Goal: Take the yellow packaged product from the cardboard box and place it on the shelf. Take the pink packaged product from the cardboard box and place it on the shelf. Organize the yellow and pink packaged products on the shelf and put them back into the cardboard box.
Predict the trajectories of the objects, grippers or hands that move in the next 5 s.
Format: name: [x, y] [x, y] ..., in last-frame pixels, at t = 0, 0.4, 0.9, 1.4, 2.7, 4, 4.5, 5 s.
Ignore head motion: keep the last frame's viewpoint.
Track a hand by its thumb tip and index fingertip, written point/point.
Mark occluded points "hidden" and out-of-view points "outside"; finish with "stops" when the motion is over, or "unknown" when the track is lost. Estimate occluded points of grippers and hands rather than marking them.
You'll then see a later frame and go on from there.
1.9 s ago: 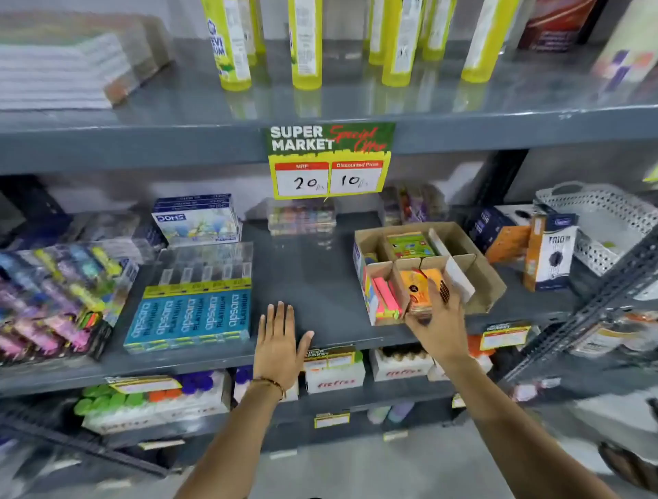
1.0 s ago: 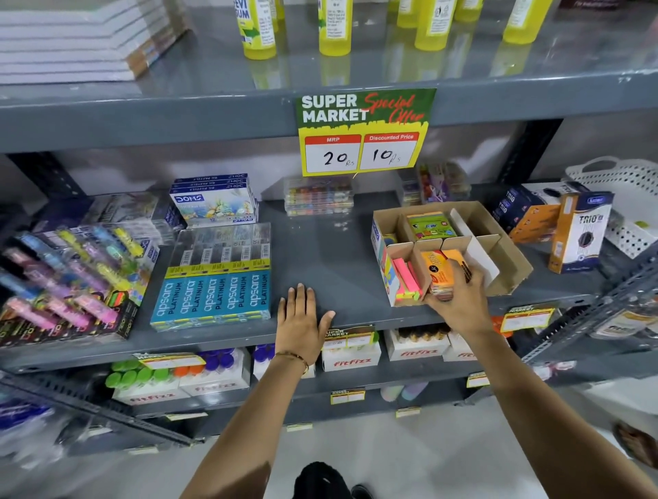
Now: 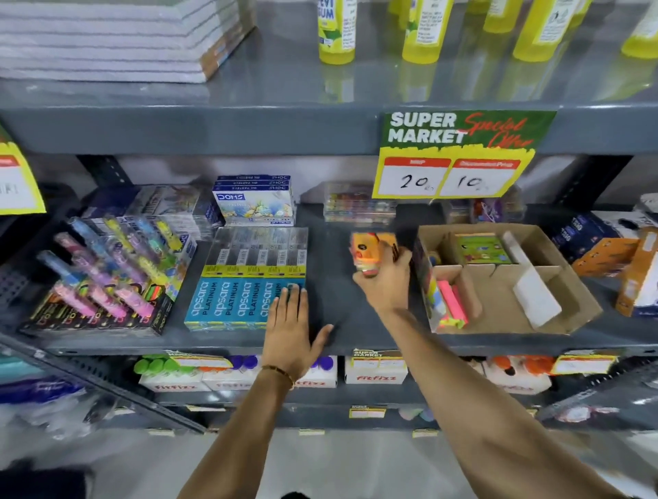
orange sticky note pack: [372, 248] [374, 252] [338, 315] [339, 317] [339, 317] [339, 317] hidden hidden
pink sticky note pack: hidden hidden [375, 255] [371, 254] [391, 317] stops
yellow sticky note pack: hidden hidden hidden hidden [375, 258] [334, 274] stops
orange sticky note pack: hidden hidden hidden hidden hidden [373, 259] [337, 315] [337, 315]
left hand: [329, 321]/[300, 290] [337, 328]/[300, 287] [342, 356]/[302, 302] stops
right hand: [357, 277]/[380, 249] [374, 278]/[376, 245] [358, 346]/[335, 319] [381, 276]/[370, 243] [402, 285]/[376, 265] [399, 276]/[377, 262] [361, 363]/[342, 338] [356, 360]/[342, 338]

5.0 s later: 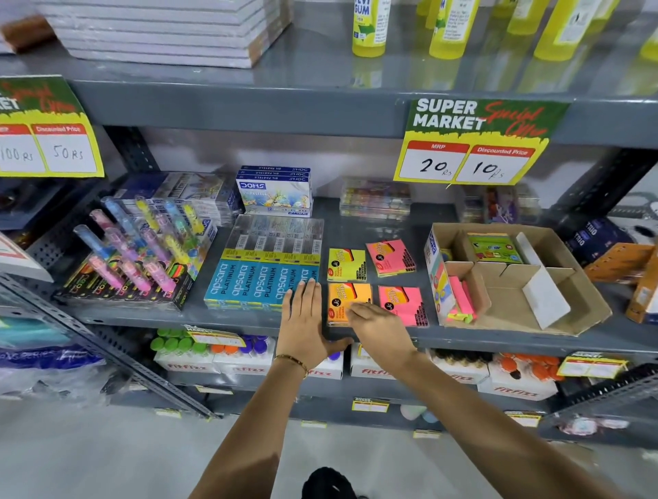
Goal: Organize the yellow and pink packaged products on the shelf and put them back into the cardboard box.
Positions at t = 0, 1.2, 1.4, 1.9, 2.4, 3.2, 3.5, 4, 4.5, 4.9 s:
pink sticky note pack: [391, 257] [400, 302] [400, 304] stops
yellow sticky note pack: hidden [390, 260] [390, 260] [387, 259] [376, 244] [345, 260] [362, 248] [522, 295] [502, 302] [503, 304]
left hand: [353, 338]/[315, 283] [356, 336]/[315, 284] [354, 337]/[315, 284] [354, 338]/[315, 288] [353, 342]/[315, 288] [352, 342]/[314, 294] [360, 335]/[314, 278] [399, 348]/[359, 287] [393, 344]/[360, 285] [392, 343]/[360, 285]
right hand: [364, 347]/[352, 325] [384, 315]/[408, 299] [382, 317]/[409, 305] [382, 268]/[402, 261] [358, 255]/[385, 251] [323, 274]/[357, 258] [345, 267]/[373, 252] [498, 316]/[533, 302] [474, 317]/[504, 304] [510, 326]/[497, 301]

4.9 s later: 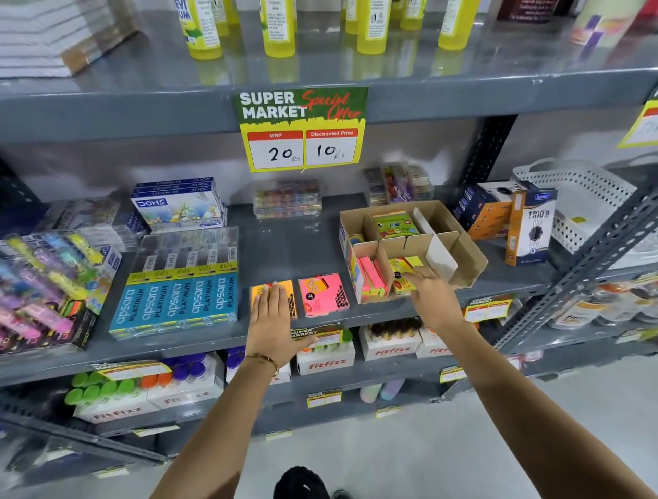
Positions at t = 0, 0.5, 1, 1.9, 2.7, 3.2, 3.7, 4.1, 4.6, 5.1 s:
orange sticky note pack: [272, 296] [272, 296] [272, 296] [272, 296] [272, 296] [272, 296] [268, 299] [271, 299] [295, 281] [409, 259]
pink sticky note pack: [323, 294] [319, 294] [319, 290] [415, 258] [407, 270] [404, 269] [404, 270] [404, 270] [404, 270] hidden
left hand: [318, 331]/[280, 282] [314, 329]/[279, 284] [313, 331]/[279, 284] [316, 333]/[279, 282] [317, 332]/[280, 282] [314, 331]/[275, 276] [248, 336]/[207, 295] [240, 337]/[211, 295] [296, 333]/[252, 284] [339, 326]/[307, 283]
right hand: [417, 290]/[404, 271] [327, 287]/[330, 276] [299, 311]/[328, 287] [402, 278]/[417, 267] [423, 288]/[408, 264] [414, 273]/[407, 251] [247, 308]/[286, 284] [248, 320]/[281, 290] [282, 308]/[303, 281] [396, 280]/[414, 257]

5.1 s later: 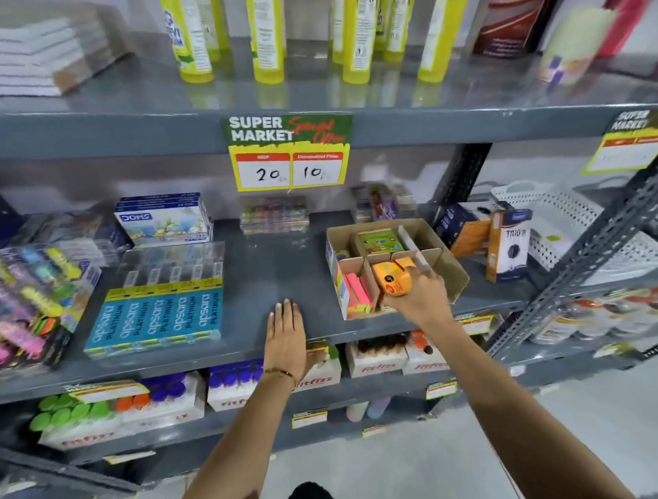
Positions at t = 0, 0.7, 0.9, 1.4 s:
left hand: [325, 343]/[293, 299] [354, 330]/[313, 288] [393, 311]/[379, 276] [385, 302]/[389, 284]
right hand: [381, 296]/[398, 273] [405, 277]/[412, 262] [430, 296]/[408, 274] [420, 292]/[404, 276]

